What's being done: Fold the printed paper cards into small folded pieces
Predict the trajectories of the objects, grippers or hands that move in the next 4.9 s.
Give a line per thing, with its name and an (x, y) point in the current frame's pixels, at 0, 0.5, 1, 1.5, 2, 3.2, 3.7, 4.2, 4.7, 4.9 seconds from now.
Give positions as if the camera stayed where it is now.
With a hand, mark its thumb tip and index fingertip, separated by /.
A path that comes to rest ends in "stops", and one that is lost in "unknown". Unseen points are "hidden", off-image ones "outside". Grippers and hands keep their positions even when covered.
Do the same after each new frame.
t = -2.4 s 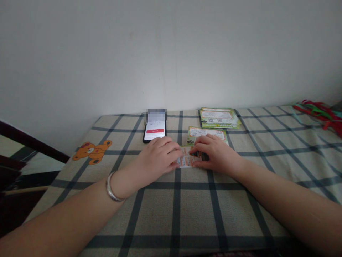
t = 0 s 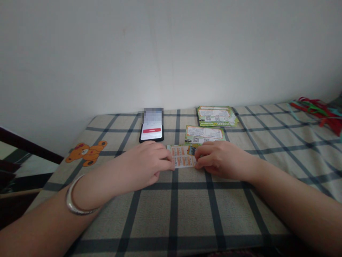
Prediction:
left hand: (158, 168)/(174, 171) (157, 168)/(168, 172) (158, 169)/(166, 174) (169, 172)/(172, 171) (168, 173)/(179, 169) (162, 167)/(170, 174) (159, 166)/(169, 175) (161, 166)/(164, 174) (171, 166)/(170, 166) (171, 165)/(173, 163)
right hand: (203, 166)/(200, 172) (206, 166)/(203, 171) (211, 165)/(206, 171) (197, 172)/(190, 170) (194, 172)/(185, 171) (212, 167)/(204, 173) (214, 166)/(207, 174) (205, 169)/(201, 170) (200, 167)/(191, 158) (203, 167)/(192, 159)

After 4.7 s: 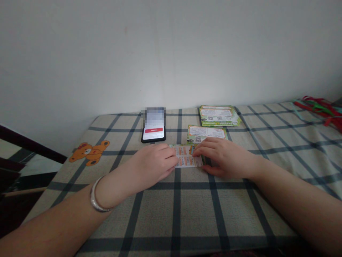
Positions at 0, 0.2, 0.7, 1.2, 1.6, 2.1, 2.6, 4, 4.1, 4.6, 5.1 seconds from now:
printed paper card with orange text: (187, 156) (187, 154) (188, 153) (192, 155) (194, 155) (193, 155) (194, 155) (196, 157) (197, 157) (195, 158) (194, 159)
left hand: (173, 166)/(173, 165) (173, 165)/(175, 163) (175, 163)/(179, 162) (175, 169)/(183, 165) (175, 172)/(188, 165) (178, 176)/(192, 166) (179, 175)/(196, 165) (177, 174)/(188, 166) (177, 174)/(187, 165) (177, 172)/(186, 166) (175, 168)/(185, 161)
right hand: (203, 167)/(194, 158) (205, 166)/(194, 158) (203, 161)/(198, 160) (200, 163)/(200, 163) (199, 161)/(200, 162) (197, 157)/(198, 157) (195, 153)/(195, 151) (212, 167)/(209, 170) (211, 168)/(209, 170) (201, 159)/(203, 159) (197, 156)/(197, 154)

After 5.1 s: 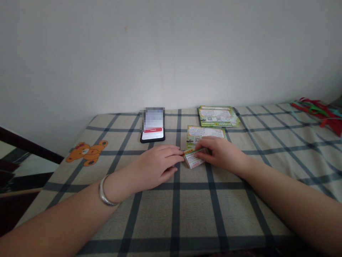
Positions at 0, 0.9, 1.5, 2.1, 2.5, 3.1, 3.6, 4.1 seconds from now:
left hand: (175, 168)/(185, 161) (175, 165)/(187, 158) (182, 166)/(189, 158) (179, 159)/(187, 153) (179, 161)/(187, 156) (182, 170)/(191, 165) (183, 171)/(188, 158) (182, 172)/(184, 161)
right hand: (197, 155)/(197, 154) (193, 152)/(194, 149) (193, 150)/(192, 147) (194, 152)/(197, 150) (193, 155)/(195, 154) (196, 162)/(198, 155) (195, 163)/(195, 153) (194, 163)/(195, 153)

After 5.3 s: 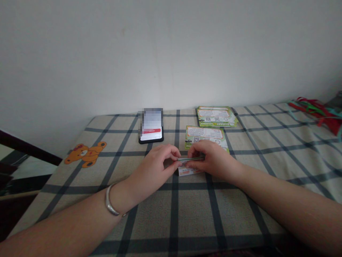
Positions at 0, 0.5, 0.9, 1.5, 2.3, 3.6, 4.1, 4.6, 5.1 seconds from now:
printed paper card with orange text: (189, 165) (184, 161) (184, 160) (182, 160) (183, 157) (184, 161) stops
left hand: (178, 163)/(179, 158) (173, 156)/(173, 156) (174, 156)/(174, 156) (173, 154)/(173, 153) (173, 153)/(172, 151) (173, 156)/(172, 157) (175, 158)/(177, 158) (173, 163)/(173, 164) (173, 164)/(172, 164)
right hand: (187, 164)/(190, 161) (192, 157)/(193, 153) (192, 154)/(195, 153) (190, 155)/(194, 152) (190, 152)/(189, 149) (189, 156)/(192, 155) (189, 156)/(186, 159) (188, 164)/(186, 164) (186, 165)/(186, 162)

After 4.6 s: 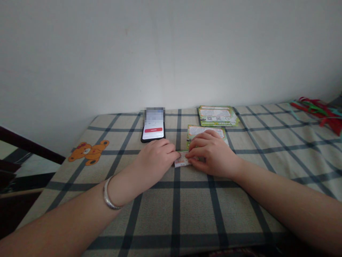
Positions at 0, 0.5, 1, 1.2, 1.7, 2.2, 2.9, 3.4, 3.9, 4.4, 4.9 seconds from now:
left hand: (175, 159)/(175, 160) (175, 160)/(175, 160) (177, 159)/(176, 159) (180, 162)/(181, 164) (168, 167)/(182, 168) (167, 171)/(180, 171) (171, 172)/(178, 172) (166, 169)/(179, 170) (165, 171)/(180, 169) (170, 168)/(179, 170) (178, 164)/(180, 163)
right hand: (190, 160)/(188, 160) (188, 161)/(188, 158) (189, 162)/(188, 157) (189, 162)/(188, 157) (189, 161)/(188, 157) (188, 167)/(184, 168) (191, 168)/(191, 168) (199, 167)/(197, 170) unknown

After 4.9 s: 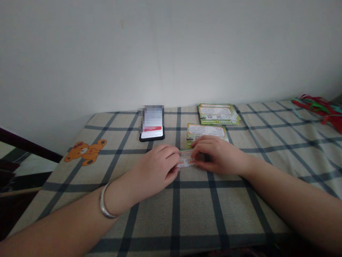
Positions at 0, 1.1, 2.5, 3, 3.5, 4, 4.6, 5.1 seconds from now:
printed paper card with orange text: (186, 158) (188, 153) (186, 153) stops
left hand: (178, 166)/(180, 165) (179, 162)/(186, 147) (179, 163)/(183, 159) (184, 164)/(187, 164) stops
right hand: (197, 163)/(194, 160) (199, 148)/(195, 148) (198, 166)/(191, 166) (195, 158)/(193, 159) (190, 154)/(188, 156) (190, 154)/(188, 154) (192, 161)/(191, 158) (195, 156)/(192, 156)

